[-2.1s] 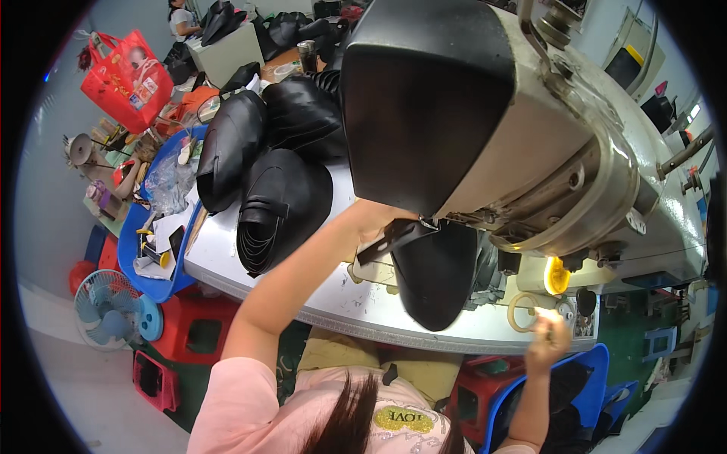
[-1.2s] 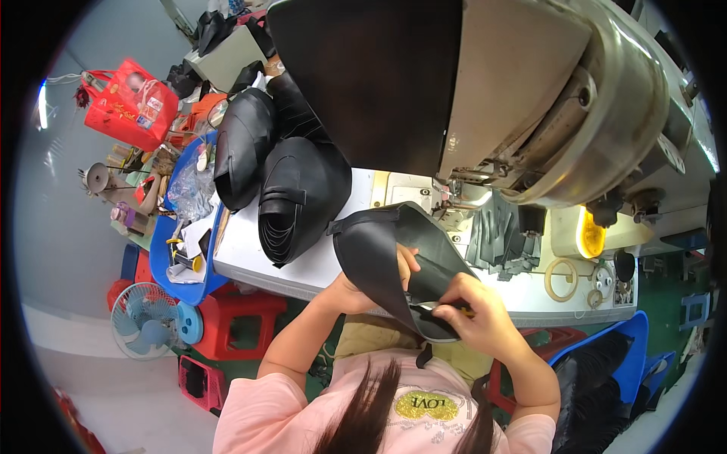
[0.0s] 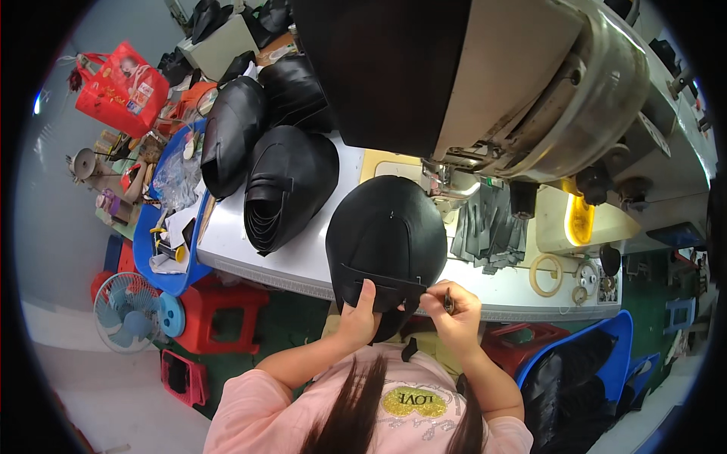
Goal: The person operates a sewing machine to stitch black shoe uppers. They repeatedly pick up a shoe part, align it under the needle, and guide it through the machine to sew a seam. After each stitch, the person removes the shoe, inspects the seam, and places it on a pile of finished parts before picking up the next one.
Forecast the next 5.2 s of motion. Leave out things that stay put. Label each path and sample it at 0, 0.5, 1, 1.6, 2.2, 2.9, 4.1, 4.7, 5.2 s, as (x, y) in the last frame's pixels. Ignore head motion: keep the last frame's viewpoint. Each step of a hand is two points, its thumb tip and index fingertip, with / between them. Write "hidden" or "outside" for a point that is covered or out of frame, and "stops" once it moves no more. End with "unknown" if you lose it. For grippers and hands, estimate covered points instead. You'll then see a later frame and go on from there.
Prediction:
black leather shoe upper: (386, 250) (387, 249) (406, 254) (421, 252) (425, 255) (418, 260) (425, 233) (441, 228) (443, 231)
small thread snips: (449, 301) (444, 294) (463, 279) (478, 270) (479, 272) (488, 273) hidden (489, 222) (492, 221)
left hand: (365, 277)/(389, 277) (393, 291)/(390, 271) (398, 291)/(394, 266) (400, 328)/(406, 321) (407, 303)/(421, 293) (367, 258)/(371, 234) (411, 245)/(423, 235) (424, 198)/(432, 191) (423, 198)/(428, 192)
right hand: (426, 297)/(427, 298) (420, 289)/(422, 298) (425, 297)/(425, 268) (435, 291)/(436, 264) (437, 294)/(437, 263) (446, 296)/(441, 256) (439, 232)/(439, 215) (466, 227)/(470, 215) (467, 215)/(478, 222)

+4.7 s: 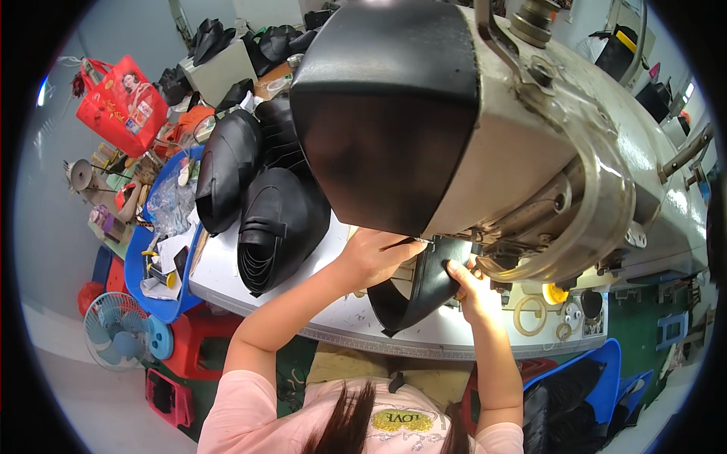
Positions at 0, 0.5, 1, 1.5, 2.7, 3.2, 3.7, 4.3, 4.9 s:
black leather shoe upper: (427, 278) (429, 280) (428, 273) (433, 273) (431, 276) (432, 281) (430, 275) (404, 284) (356, 313)
small thread snips: (474, 270) (476, 269) hidden hidden hidden hidden hidden (500, 294) (388, 282)
left hand: (411, 250)/(419, 245) (411, 250)/(416, 246) (404, 232)/(410, 231) (403, 236)/(412, 233) (412, 249)/(415, 246) (407, 250)/(421, 244) (407, 245)/(419, 242) (370, 255)/(378, 246) (357, 292)/(358, 278)
right hand: (452, 275)/(456, 263) (453, 263)/(463, 269) (563, 298)/(566, 293) (682, 275)/(682, 270) (595, 310)/(593, 300) (708, 265)/(706, 262) (664, 297)/(655, 292) (488, 301)/(497, 281) (390, 289)/(400, 283)

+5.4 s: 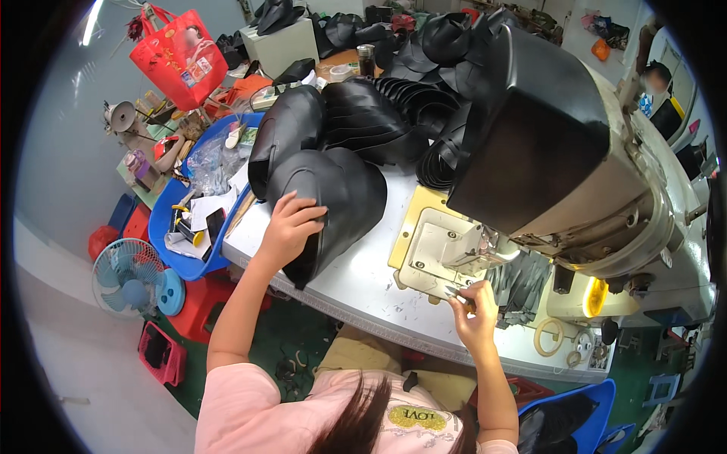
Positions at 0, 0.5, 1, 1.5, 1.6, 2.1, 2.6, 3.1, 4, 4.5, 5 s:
black leather shoe upper: (327, 204) (328, 196) (333, 211) (456, 141) (462, 141) (462, 161) (460, 163) hidden hidden hidden hidden
small thread snips: (460, 296) (472, 313) (464, 314) (462, 315) (464, 317) (462, 318) (462, 316) (507, 288) (546, 324) (481, 324) (479, 324)
nested stack of black shoe uppers: (325, 216) (334, 206) (340, 219) (453, 153) (458, 153) (458, 168) (453, 168) hidden hidden hidden hidden
black leather shoe upper: (286, 131) (286, 131) (286, 131) (286, 131) (286, 131) (286, 131) (286, 131) (283, 141) (338, 232) (433, 292) (432, 291)
black leather strap: hidden hidden hidden hidden hidden hidden hidden (503, 285) (516, 315) (439, 334) (436, 335)
left hand: (307, 226)/(317, 222) (347, 262)/(329, 234) (347, 283)/(327, 256) (448, 208)/(450, 187) (460, 206)/(461, 186) (456, 201)/(455, 181) (424, 196)/(421, 186) (239, 157)/(243, 159) (305, 244)/(308, 227) (444, 313)/(439, 324) (448, 317)/(446, 324)
right hand: (454, 300)/(466, 295) (465, 316)/(475, 310) (459, 318)/(467, 313) (458, 317)/(467, 312) (458, 318)/(467, 313) (456, 318)/(466, 314) (457, 318)/(467, 313) (500, 286)/(508, 287) (538, 329)/(538, 325) (464, 323)/(467, 321) (463, 319)/(468, 321)

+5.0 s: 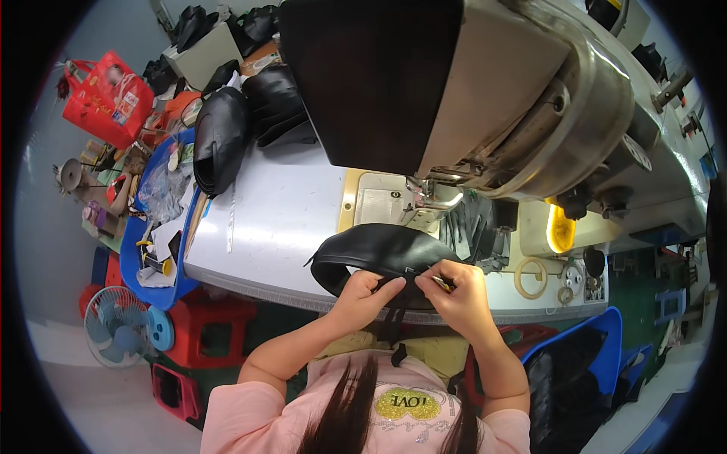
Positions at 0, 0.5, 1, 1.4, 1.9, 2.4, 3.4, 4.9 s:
small thread snips: (441, 283) (456, 258) (440, 249) (444, 238) (473, 236) (471, 234) hidden hidden
black leather shoe upper: (384, 259) (393, 259) (382, 245) (389, 248) (409, 253) (406, 250) (409, 239) (410, 248)
black leather strap: (398, 304) (383, 297) (375, 273) (358, 270) (375, 214) (376, 208) (373, 196) (378, 208)
left hand: (404, 283)/(406, 290) (399, 282)/(404, 269) (384, 265)/(379, 254) (384, 245)/(382, 240) (419, 187)/(422, 161) (420, 173)/(424, 146) (426, 175)/(431, 148) (420, 199)/(427, 172)
right hand: (422, 281)/(429, 282) (423, 282)/(422, 262) (400, 266)/(400, 244) (409, 250)/(409, 237) (441, 233)/(443, 217) (440, 228)/(446, 226) unknown

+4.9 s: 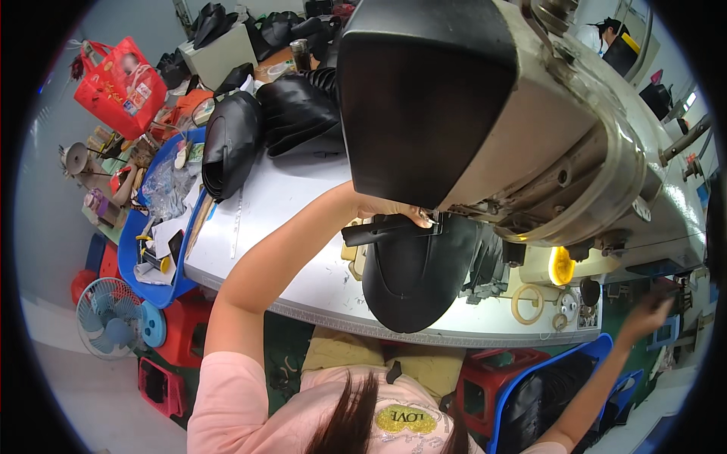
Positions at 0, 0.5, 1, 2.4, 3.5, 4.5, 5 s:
small thread snips: hidden hidden hidden (468, 308) (432, 309) (464, 303) (461, 296)
black leather shoe upper: (416, 270) (416, 269) (430, 262) (377, 267) (370, 265) (398, 279) (410, 275)
black leather strap: (389, 229) (390, 228) (387, 224) (358, 298) (367, 298) (388, 305) (390, 299)
left hand: (430, 224)/(439, 198) (426, 223)/(435, 205) (426, 209)/(431, 192) (338, 276)/(343, 257) (336, 284)/(359, 273) (387, 311)/(390, 289) (384, 351)/(392, 342)
right hand: (658, 289)/(660, 283) (707, 260)/(708, 262) (645, 308)/(643, 301) (443, 302)/(451, 288) (400, 310)/(407, 317) (420, 321)/(425, 285) (418, 315)/(421, 282)

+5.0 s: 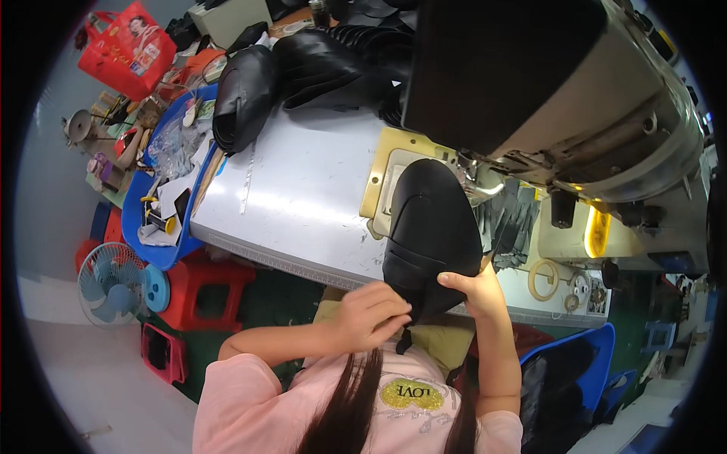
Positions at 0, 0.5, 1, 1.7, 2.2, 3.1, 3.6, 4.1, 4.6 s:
small thread snips: (485, 262) (483, 265) (481, 265) (479, 261) (487, 247) (502, 222) (503, 216) hidden hidden
black leather shoe upper: (433, 236) (437, 242) (435, 239) (429, 241) (421, 227) (458, 225) (458, 221) (462, 217) (463, 217)
black leather strap: (411, 261) (417, 266) (421, 265) (420, 263) (418, 231) hidden hidden hidden hidden
left hand: (402, 317)/(411, 308) (414, 285)/(429, 274) (410, 283)/(422, 274) (405, 283)/(420, 275) (404, 252)/(419, 245) (442, 201)/(451, 187) (441, 187)/(449, 179) (439, 178)/(444, 175) (438, 180)/(447, 175)
right hand: (440, 279)/(444, 245) (439, 282)/(443, 248) (441, 277)/(443, 250) (435, 275)/(436, 249) (434, 246)/(435, 214) (481, 214)/(482, 214) (481, 210)/(485, 198) (707, 289)/(706, 288) (711, 262)/(707, 259)

